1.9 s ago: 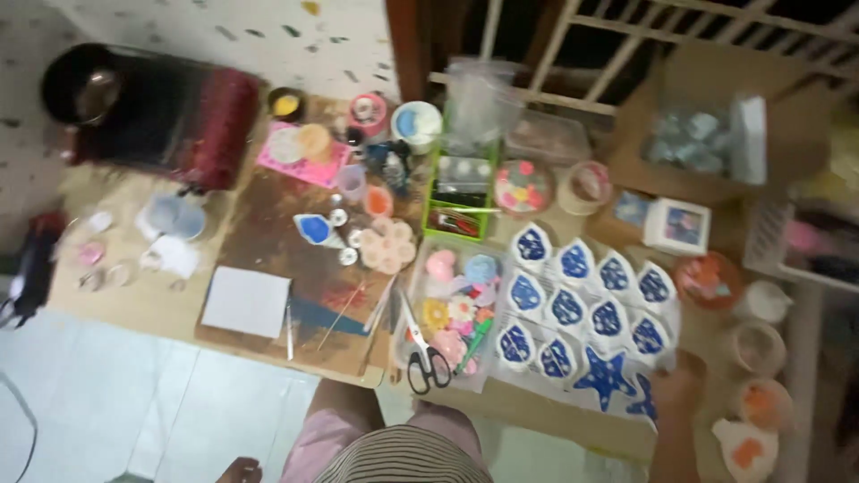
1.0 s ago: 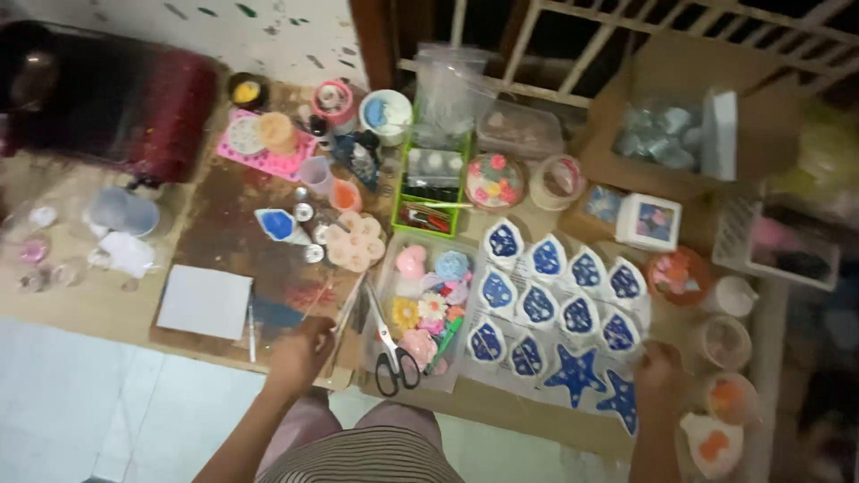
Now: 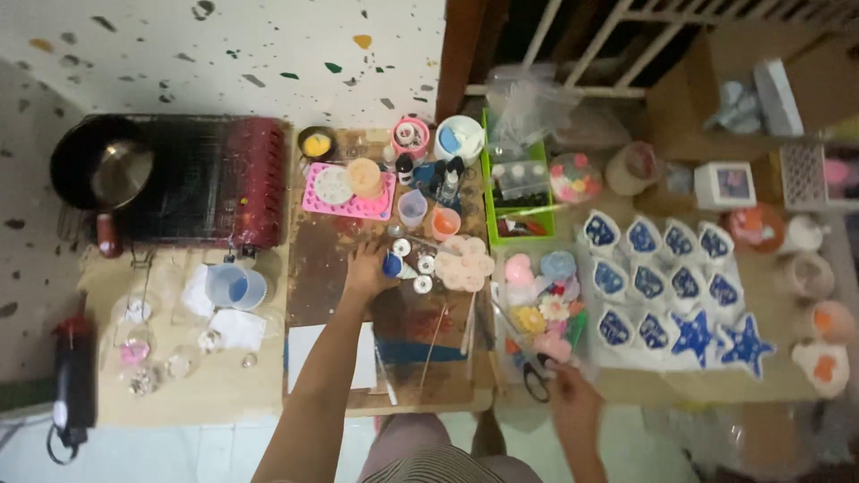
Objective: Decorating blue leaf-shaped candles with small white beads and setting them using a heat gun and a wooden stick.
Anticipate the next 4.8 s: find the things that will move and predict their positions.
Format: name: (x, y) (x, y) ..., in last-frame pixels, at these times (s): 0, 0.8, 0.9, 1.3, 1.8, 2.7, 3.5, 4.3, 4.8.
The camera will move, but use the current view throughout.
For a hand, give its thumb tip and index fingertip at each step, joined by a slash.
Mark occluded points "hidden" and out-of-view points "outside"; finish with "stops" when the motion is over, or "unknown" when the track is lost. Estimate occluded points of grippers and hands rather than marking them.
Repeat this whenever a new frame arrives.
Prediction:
blue candle in white leaf-shaped dish: (393, 266) (327, 355) (328, 351) (320, 336) stops
thin wooden stick: (434, 343) (434, 343) (429, 346) (397, 341) (471, 303) hidden (748, 302) (743, 339) (680, 333)
left hand: (394, 285)/(389, 239) (338, 372)/(325, 337) (338, 369)/(325, 333) (313, 378)/(300, 339) (290, 388)/(287, 378) (750, 291)/(751, 276) (717, 286)/(714, 284) (591, 353)/(589, 337) unknown
right hand: (553, 383)/(553, 368) (435, 350)/(443, 358) (433, 348)/(431, 354) (403, 347)/(402, 338) (474, 322)/(478, 313) (780, 306)/(782, 292) (766, 314)/(765, 296) (771, 342)/(762, 338) (720, 326)/(716, 318)

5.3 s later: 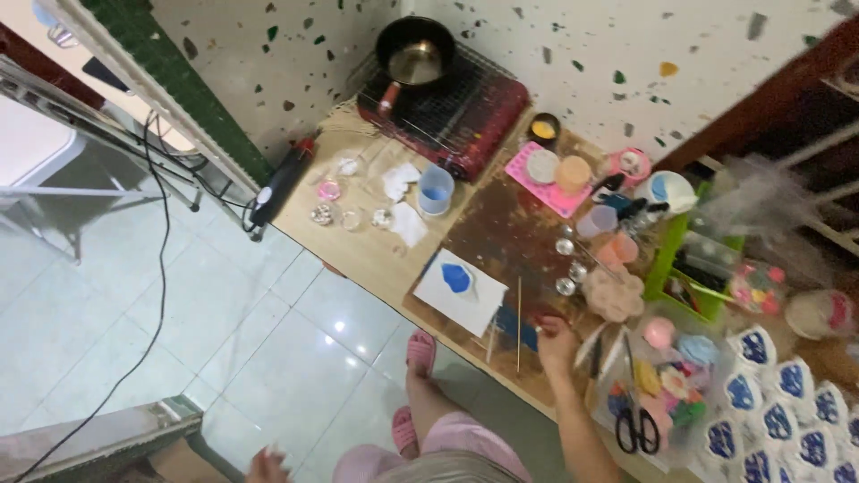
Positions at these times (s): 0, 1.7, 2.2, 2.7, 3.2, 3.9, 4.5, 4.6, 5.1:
black heat gun with red nozzle: (282, 182) (383, 433) (468, 414) (460, 392) (457, 397) (460, 399) (461, 401) (461, 400) (471, 391)
right hand: (539, 325)/(543, 320) (297, 455)/(322, 406) (399, 430)/(428, 391) (407, 405)/(433, 388) (402, 410)/(428, 393) (407, 411)/(432, 396) (409, 413)/(434, 398) (409, 413)/(434, 397) (420, 408)/(450, 397)

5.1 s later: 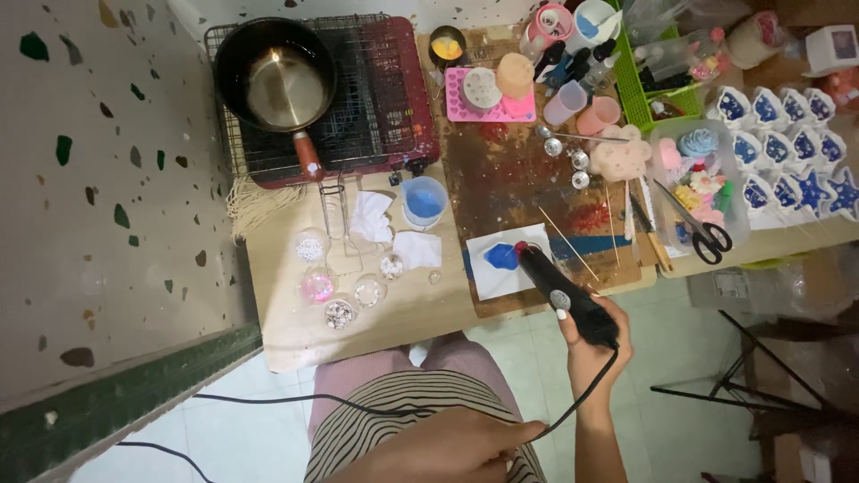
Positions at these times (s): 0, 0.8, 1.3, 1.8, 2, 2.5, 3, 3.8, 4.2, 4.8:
black heat gun with red nozzle: (566, 294) (552, 295) (559, 288) (551, 292) (550, 296) (553, 292) (552, 292) (558, 291) (552, 307) (554, 307)
left hand: (514, 455)/(524, 451) (495, 459)/(538, 432) (499, 457)/(539, 434) (491, 458)/(538, 419) (493, 458)/(538, 419) (497, 460)/(541, 424) (496, 460)/(536, 419) (494, 452)/(539, 423) (492, 448)/(532, 421) (489, 444)/(523, 413)
right hand: (562, 312)/(593, 299) (547, 311)/(577, 299) (553, 308)/(585, 295) (547, 309)/(575, 296) (546, 312)/(573, 299) (548, 311)/(576, 297) (549, 309)/(577, 295) (555, 311)/(585, 297) (550, 321)/(576, 308) (551, 321)/(579, 308)

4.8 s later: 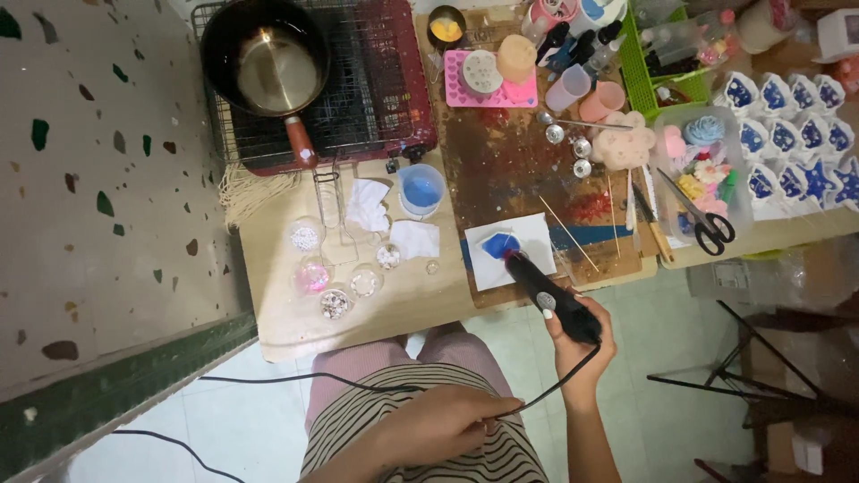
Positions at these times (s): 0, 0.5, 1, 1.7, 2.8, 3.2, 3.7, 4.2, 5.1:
black heat gun with red nozzle: (552, 297) (552, 279) (548, 291) (547, 297) (554, 300) (555, 299) (552, 299) (555, 302) (538, 290)
left hand: (486, 434)/(520, 403) (486, 429)/(514, 398) (475, 420)/(506, 389) (460, 385)/(475, 364) (393, 264)/(393, 259) (395, 267)/(397, 254) (393, 263)/(392, 264) stops
right hand: (549, 311)/(577, 298) (549, 298)/(580, 283) (545, 307)/(572, 294) (544, 312)/(570, 298) (552, 316)/(580, 302) (552, 316)/(580, 300) (549, 317)/(576, 301) (552, 318)/(579, 302) (532, 308)/(560, 292)

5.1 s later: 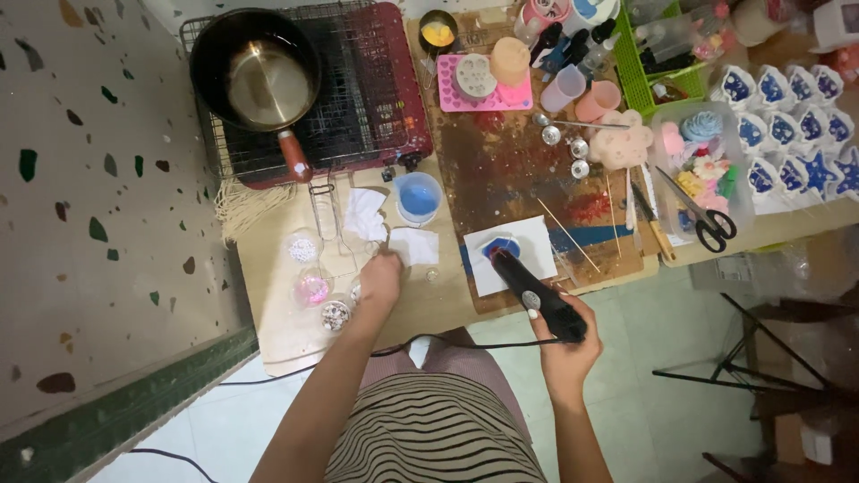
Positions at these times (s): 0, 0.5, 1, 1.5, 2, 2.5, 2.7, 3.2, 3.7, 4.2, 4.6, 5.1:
black heat gun with red nozzle: (538, 294) (536, 293) (541, 292) (535, 294) (533, 296) (536, 301) (532, 301) (530, 296) (538, 299) (536, 312) (539, 313) (532, 320)
left hand: (392, 265)/(392, 267) (392, 264)/(394, 266) (389, 258)/(387, 258) (388, 264)/(390, 265) (388, 263)/(389, 263) (402, 266)/(398, 260) (411, 276)/(407, 266) (414, 282)/(408, 272) (422, 285)/(418, 278) (485, 290)/(501, 294) (492, 299)/(510, 293) (508, 295)/(519, 298)
right hand: (533, 312)/(561, 295) (533, 311)/(560, 293) (537, 310)/(566, 294) (532, 312)/(558, 296) (531, 313)/(558, 296) (534, 318)/(560, 302) (529, 318)/(557, 301) (529, 312)/(556, 296) (535, 317)/(561, 299) (532, 331)/(560, 313) (532, 332)/(561, 314) (523, 345)/(557, 319)

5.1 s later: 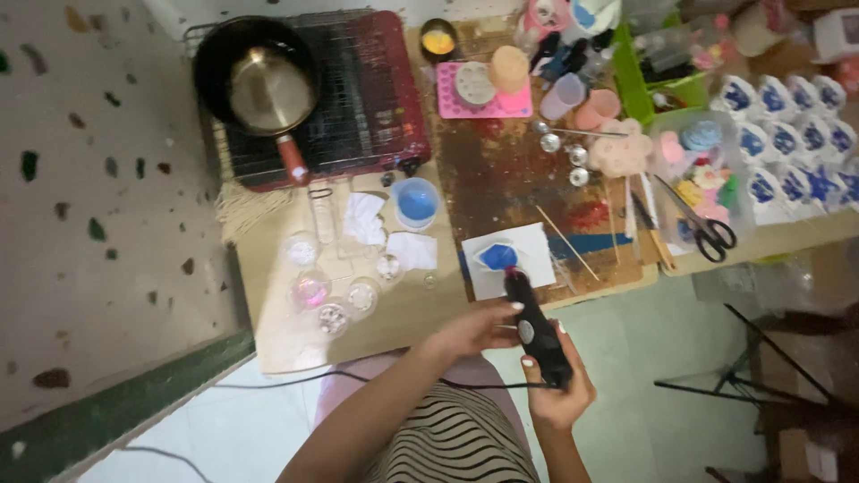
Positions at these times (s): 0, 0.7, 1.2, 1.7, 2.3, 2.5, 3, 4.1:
black heat gun with red nozzle: (536, 329) (262, 354) (266, 322) (273, 306) (275, 319) stops
left hand: (512, 304)/(523, 307) (294, 364)/(226, 338) (293, 334)/(240, 314) (299, 321)/(240, 304) (322, 353)/(287, 326) (348, 343)/(335, 327) (386, 289)/(394, 290) (404, 321)/(415, 320)
right hand: (526, 354)/(561, 329) (413, 281)/(410, 273) (399, 268)/(400, 266) (397, 271)/(396, 265) (398, 278)/(396, 274) (400, 277)/(398, 275) (404, 279)/(406, 277) (495, 275)/(493, 264)

